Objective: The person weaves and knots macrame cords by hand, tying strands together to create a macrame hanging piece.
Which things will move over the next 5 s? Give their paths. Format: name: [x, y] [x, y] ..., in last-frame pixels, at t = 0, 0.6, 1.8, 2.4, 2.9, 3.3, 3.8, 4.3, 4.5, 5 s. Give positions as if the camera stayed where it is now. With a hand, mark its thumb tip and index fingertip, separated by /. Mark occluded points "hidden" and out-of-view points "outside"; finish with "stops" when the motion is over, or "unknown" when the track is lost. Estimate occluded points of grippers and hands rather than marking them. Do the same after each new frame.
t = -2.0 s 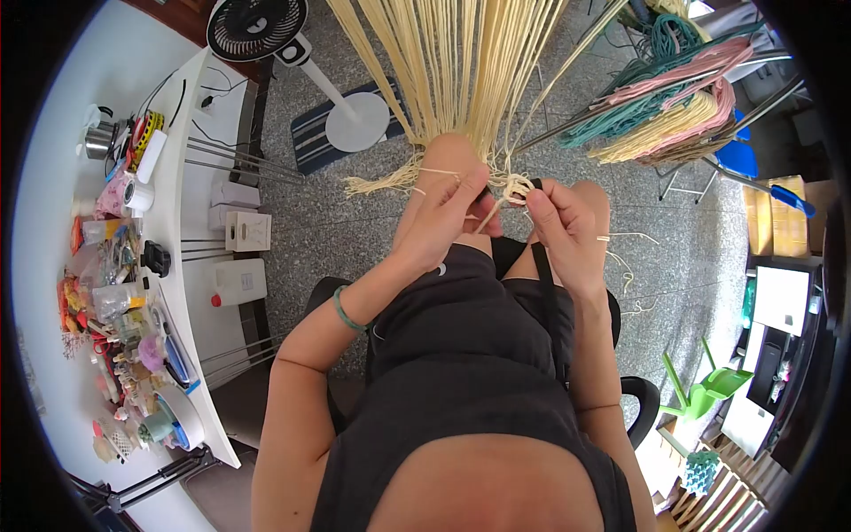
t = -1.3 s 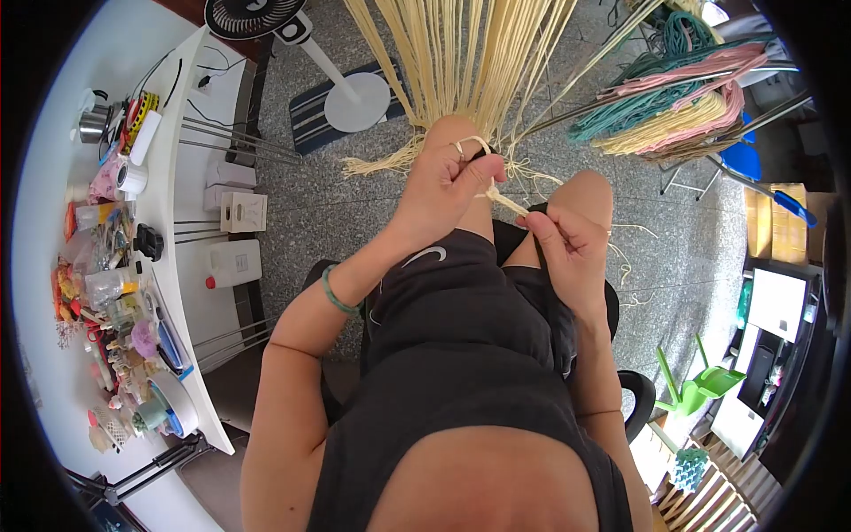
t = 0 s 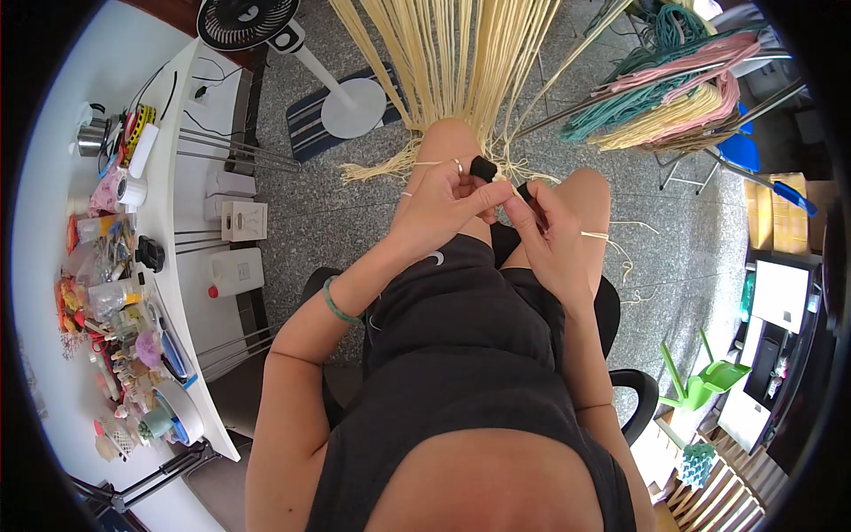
cream macrame working cord: [513, 190] [508, 192] [650, 126] [590, 134] [582, 132] [588, 138] [600, 160] [599, 175] [606, 177] [604, 163]
left hand: [506, 190]/[501, 191] [504, 184]/[497, 187] [642, 145]/[622, 110] [572, 137]/[570, 127] [567, 135]/[540, 124] [575, 141]/[565, 135] [604, 159]/[592, 155] [597, 190]/[591, 183] [609, 199]/[607, 189] [590, 148]/[579, 130]
right hand: [512, 204]/[522, 211] [513, 204]/[522, 230] [670, 115]/[652, 77] [610, 143]/[616, 148] [589, 144]/[606, 158] [593, 143]/[607, 168] [611, 159]/[600, 170] [618, 171]/[605, 184] [626, 167]/[605, 185] [618, 157]/[606, 167]

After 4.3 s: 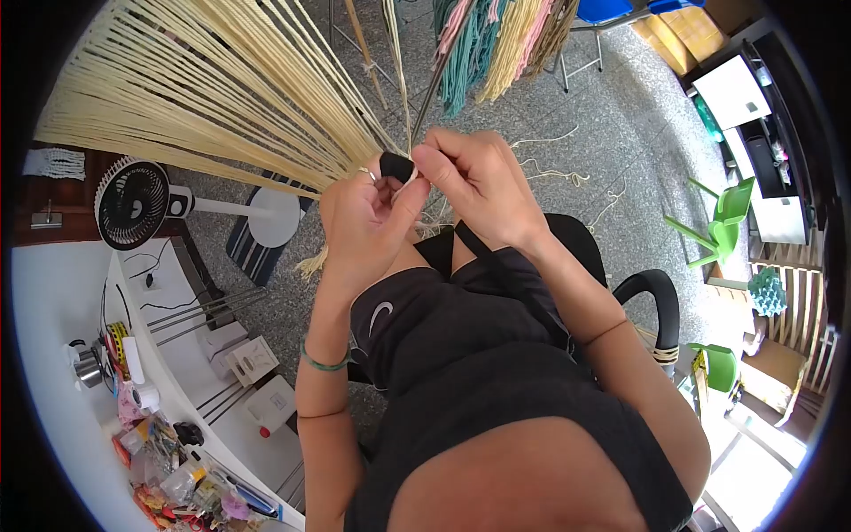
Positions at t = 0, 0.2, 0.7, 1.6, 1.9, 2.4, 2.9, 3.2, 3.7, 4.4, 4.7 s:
cream macrame working cord: [415, 170] [415, 170] [413, 156] [369, 198] [377, 160] [371, 174] [347, 167] [388, 185] [407, 202] [408, 197] [375, 187]
left hand: [422, 184]/[418, 180] [433, 185]/[432, 175] [384, 159]/[367, 151] [352, 172]/[360, 144] [376, 180]/[366, 148] [374, 182]/[373, 168] [315, 165]/[325, 168] [327, 183]/[341, 183] [381, 190]/[381, 194] [386, 189]/[376, 202] [355, 169]/[363, 182]
right hand: [422, 155]/[430, 170] [419, 150]/[421, 177] [418, 141]/[420, 155] [404, 184]/[431, 186] [394, 169]/[411, 168] [390, 179]/[397, 141] [395, 178]/[395, 158] [422, 150]/[428, 146] [395, 182]/[395, 170] [390, 176]/[384, 146] [398, 175]/[382, 179]

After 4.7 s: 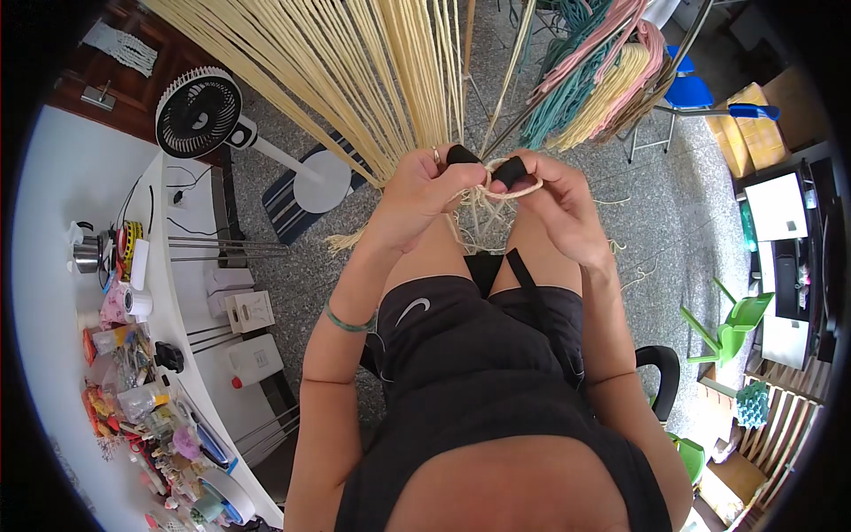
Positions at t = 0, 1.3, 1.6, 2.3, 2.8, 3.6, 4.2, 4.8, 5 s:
cream macrame working cord: [492, 190] [497, 163] [499, 162] [496, 154] [486, 156] [473, 183] [470, 174] [449, 160] [459, 168]
left hand: [481, 168]/[480, 182] [489, 162]/[498, 167] [488, 179]/[485, 174] [485, 163]/[491, 177] [474, 156]/[476, 175] [474, 163]/[470, 180] [465, 148]/[471, 168] [429, 127]/[430, 145] [446, 134]/[446, 151]
right hand: [515, 188]/[501, 186] [490, 181]/[496, 174] [502, 175]/[507, 166] [495, 180]/[507, 162] [491, 177]/[502, 167] [477, 197]/[493, 176] [474, 188]/[478, 175] [457, 195]/[466, 176] [451, 193]/[461, 173]

